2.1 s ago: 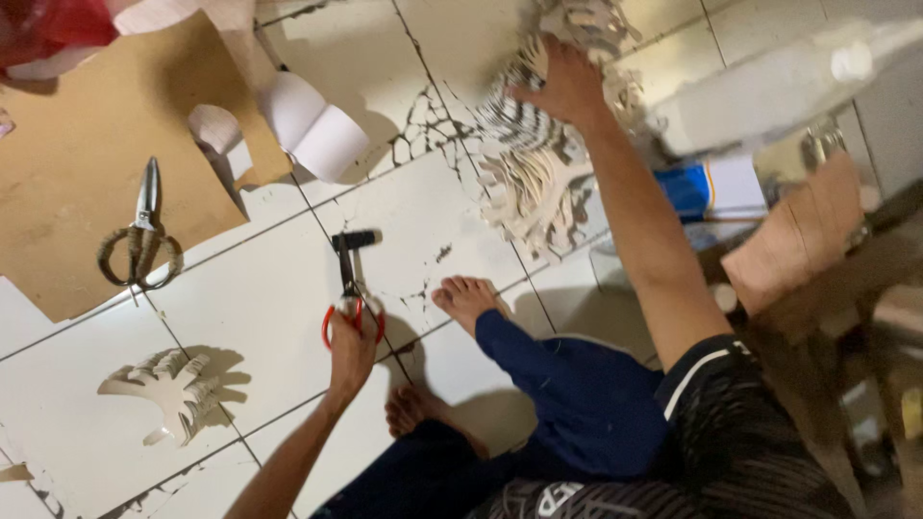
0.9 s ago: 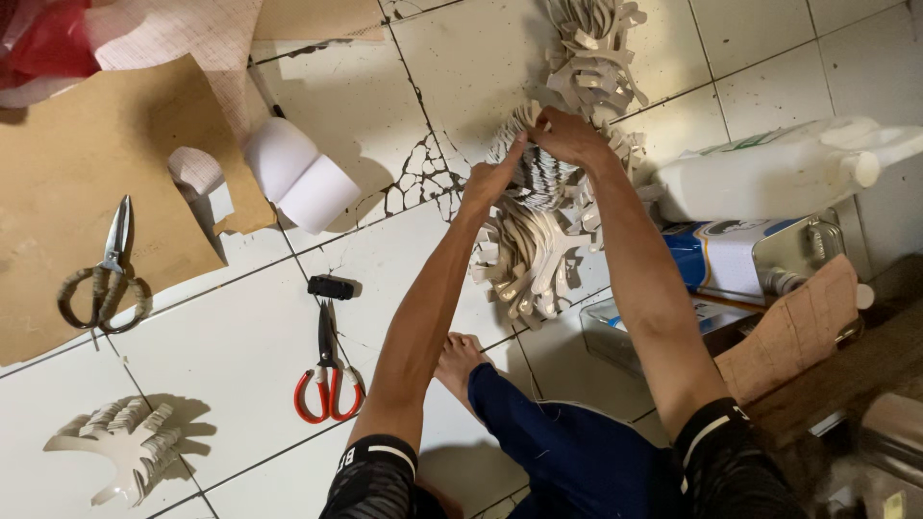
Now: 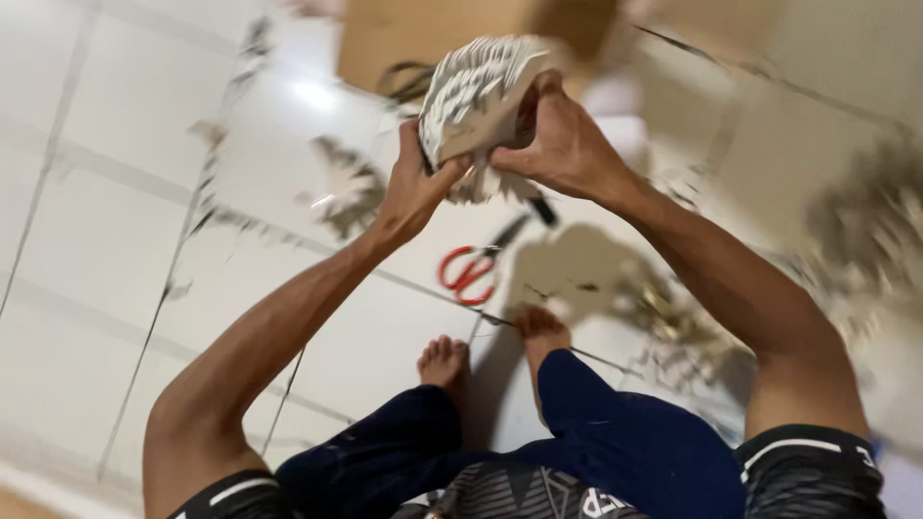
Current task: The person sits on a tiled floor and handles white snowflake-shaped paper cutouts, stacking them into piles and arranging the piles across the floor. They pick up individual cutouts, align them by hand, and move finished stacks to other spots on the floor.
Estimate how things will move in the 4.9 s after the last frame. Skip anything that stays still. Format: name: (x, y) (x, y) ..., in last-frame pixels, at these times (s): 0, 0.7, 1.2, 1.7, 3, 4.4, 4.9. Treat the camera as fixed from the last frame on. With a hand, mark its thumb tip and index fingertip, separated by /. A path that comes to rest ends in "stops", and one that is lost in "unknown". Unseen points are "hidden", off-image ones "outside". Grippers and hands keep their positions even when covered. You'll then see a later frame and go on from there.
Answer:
thick stack of white snowflake cutouts: (483, 110) (356, 286) (363, 295) (372, 299) (374, 305) (355, 289) (346, 294)
left hand: (463, 163)/(433, 126) (354, 307)/(312, 278) (352, 299)/(332, 301) (352, 310)/(346, 319) (374, 306)/(358, 333) (350, 275)/(361, 282) (332, 271)/(364, 299)
right hand: (505, 157)/(535, 111) (359, 301)/(389, 296) (426, 323)/(397, 287) (394, 302)/(394, 257) (391, 292)/(422, 286) (374, 289)/(369, 248) (370, 285)/(357, 274)

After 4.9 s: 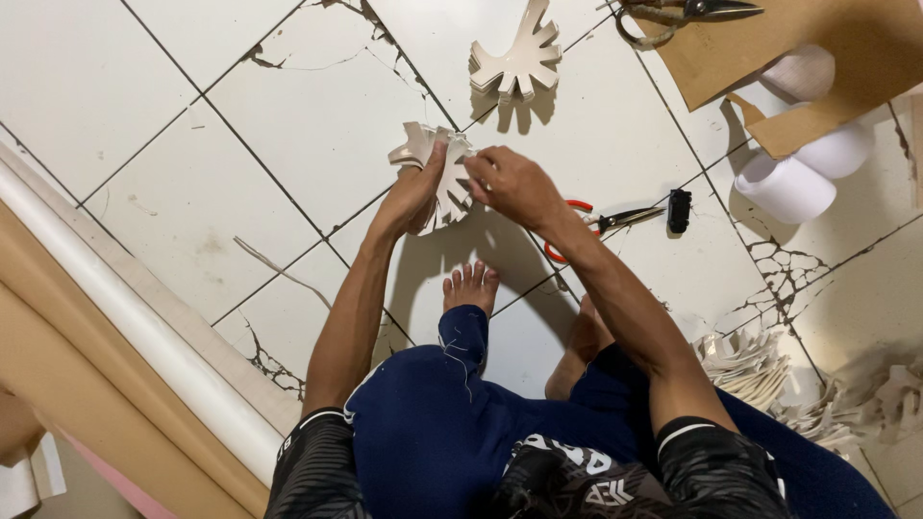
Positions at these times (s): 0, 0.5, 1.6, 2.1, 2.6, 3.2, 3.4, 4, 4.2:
thick stack of white snowflake cutouts: (437, 174) (438, 172) (423, 157) (451, 143) (461, 135) (450, 139) (435, 142) (433, 140) (419, 148)
left hand: (437, 143)/(441, 188) (434, 141)/(433, 192) (429, 134)/(445, 160) (469, 116)/(468, 131) (484, 113)/(477, 120) (459, 145)/(454, 144) (428, 140)/(451, 136) (380, 131)/(430, 102) (350, 134)/(403, 103)
right hand: (471, 182)/(468, 164) (471, 175)/(478, 171) (452, 182)/(453, 172) (479, 170)/(481, 164) (492, 146)/(491, 144) (485, 160)/(482, 138) (482, 162)/(490, 117) (523, 187)/(515, 107) (496, 220)/(498, 129)

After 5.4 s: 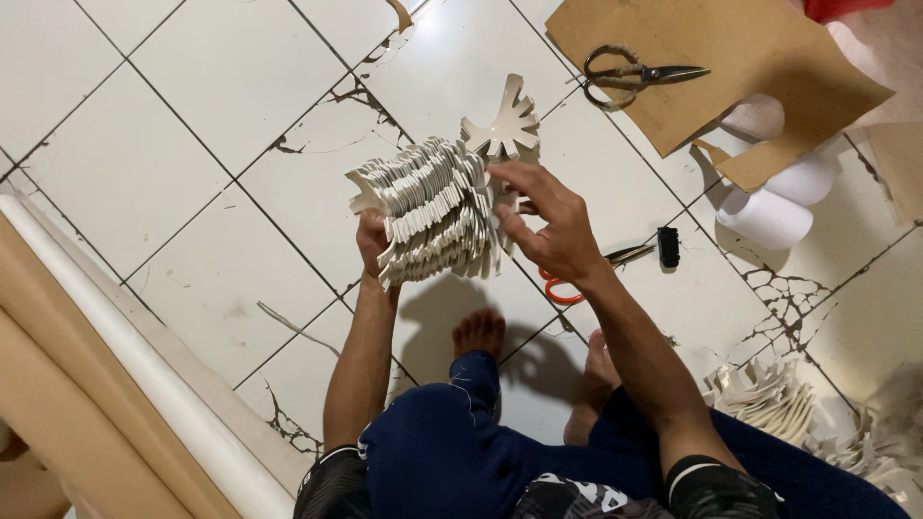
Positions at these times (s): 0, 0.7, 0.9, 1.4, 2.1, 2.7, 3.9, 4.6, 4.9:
thick stack of white snowflake cutouts: (428, 211) (426, 211) (427, 209) (432, 213) (434, 217) (436, 214) (449, 220) (463, 217) (464, 218)
left hand: (382, 217)/(413, 183) (387, 219)/(407, 198) (390, 222)/(405, 206) (397, 224)/(418, 211) (390, 224)/(423, 199) (397, 228)/(418, 206) (408, 229)/(419, 227) (431, 218)/(466, 200) (448, 219)/(475, 216)
right hand: (498, 208)/(491, 167) (534, 191)/(529, 151) (531, 198)/(524, 161) (496, 233)/(488, 181) (508, 219)/(500, 186) (539, 176)/(535, 155) (507, 240)/(502, 199) (499, 244)/(498, 197) (491, 249)/(492, 197)

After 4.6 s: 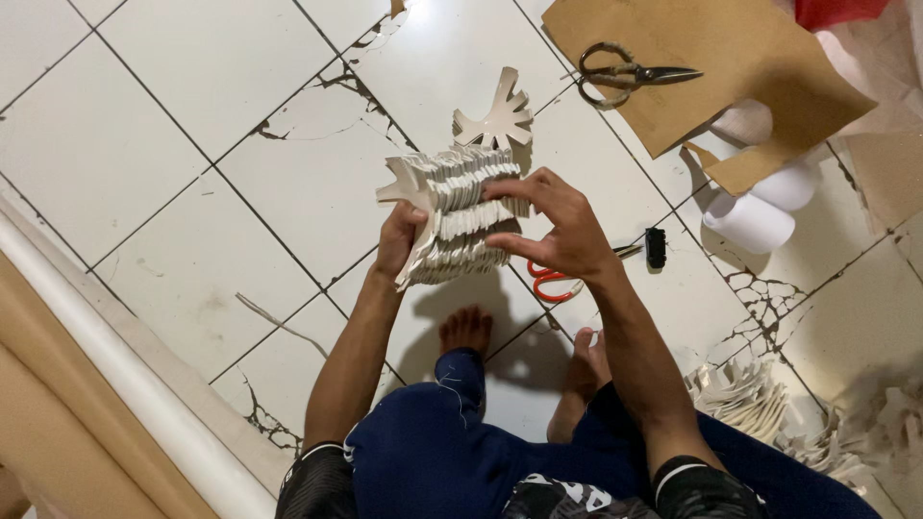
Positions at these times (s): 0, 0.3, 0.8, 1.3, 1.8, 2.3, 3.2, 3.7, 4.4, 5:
thick stack of white snowflake cutouts: (453, 212) (452, 213) (455, 209) (447, 199) (447, 199) (453, 204) (448, 196) (452, 192) (446, 182) (438, 183)
left hand: (420, 211)/(456, 194) (438, 214)/(465, 211) (452, 215)/(474, 215) (450, 201)/(451, 215) (443, 246)/(432, 204) (447, 258)/(433, 214) (444, 258)/(432, 204) (445, 199)/(430, 200) (441, 202)/(435, 229) (436, 202)/(435, 226)
right hand: (490, 241)/(491, 193) (482, 246)/(485, 193) (477, 238)/(479, 207) (469, 223)/(474, 210) (481, 228)/(486, 214) (494, 224)/(492, 212) (476, 221)/(472, 200) (477, 215)/(475, 198) (513, 151)/(523, 131) (526, 155)/(530, 142)

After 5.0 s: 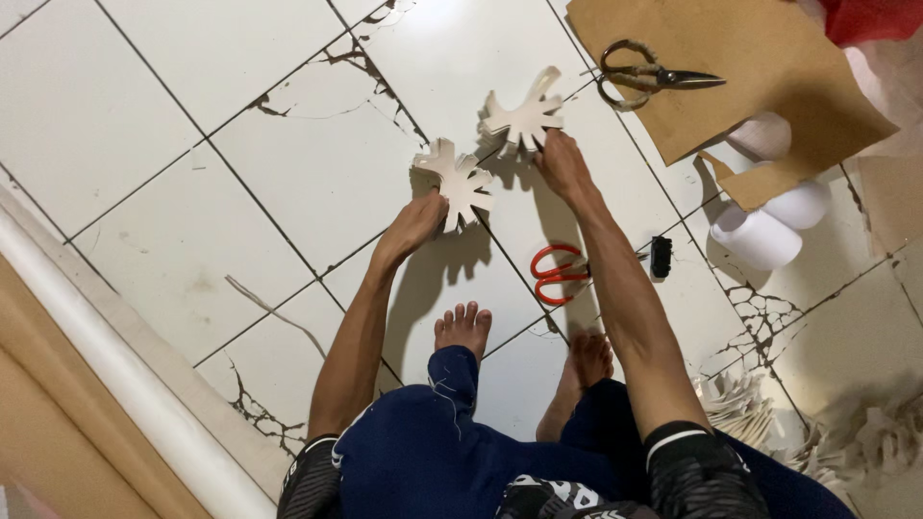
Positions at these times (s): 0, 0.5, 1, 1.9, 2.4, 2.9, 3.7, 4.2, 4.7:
thick stack of white snowflake cutouts: (454, 183) (444, 190) (444, 190) hidden hidden hidden (449, 202) stops
short stack of white snowflake cutouts: (522, 117) (542, 115) (493, 194) (442, 166) (454, 187) (464, 160) (450, 191) (451, 189) (447, 195)
left hand: (440, 193)/(436, 218) (432, 188)/(398, 182) (472, 258)/(481, 191) (444, 172)/(427, 153) (454, 233)/(454, 203) (372, 135)/(386, 134) (452, 207)/(431, 205) (451, 201)/(447, 215) (459, 205)/(449, 196)
right hand: (535, 151)/(540, 137) (551, 162)/(555, 159) (515, 254)/(500, 243) (476, 172)/(470, 161) (502, 175)/(493, 165) (509, 156)/(509, 150) (480, 196)/(485, 191) (482, 199)/(496, 182) (486, 194)/(472, 190)

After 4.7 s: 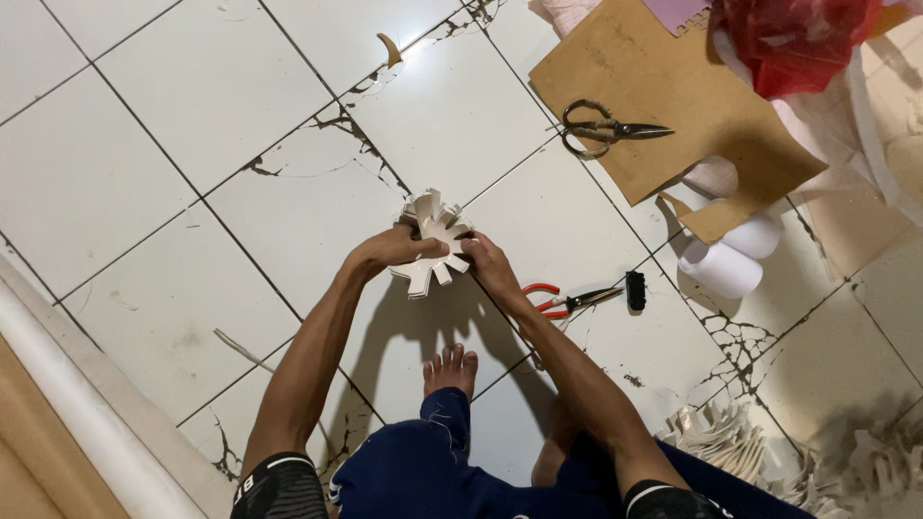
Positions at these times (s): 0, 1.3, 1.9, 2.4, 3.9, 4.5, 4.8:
thick stack of white snowflake cutouts: (431, 248) (440, 246) (534, 217) stops
short stack of white snowflake cutouts: (431, 242) (441, 243) (538, 210) stops
left hand: (443, 251)/(434, 243) (455, 242)/(445, 242) (558, 216)/(546, 214) (529, 208)/(506, 218) (511, 151)/(460, 113) (446, 160)/(409, 149) (436, 191)/(393, 186)
right hand: (468, 239)/(455, 236) (475, 238)/(466, 236) (567, 221)/(569, 230) (561, 214)/(560, 227) (557, 295)/(577, 317) (565, 302)/(581, 307) (559, 308)/(575, 300)

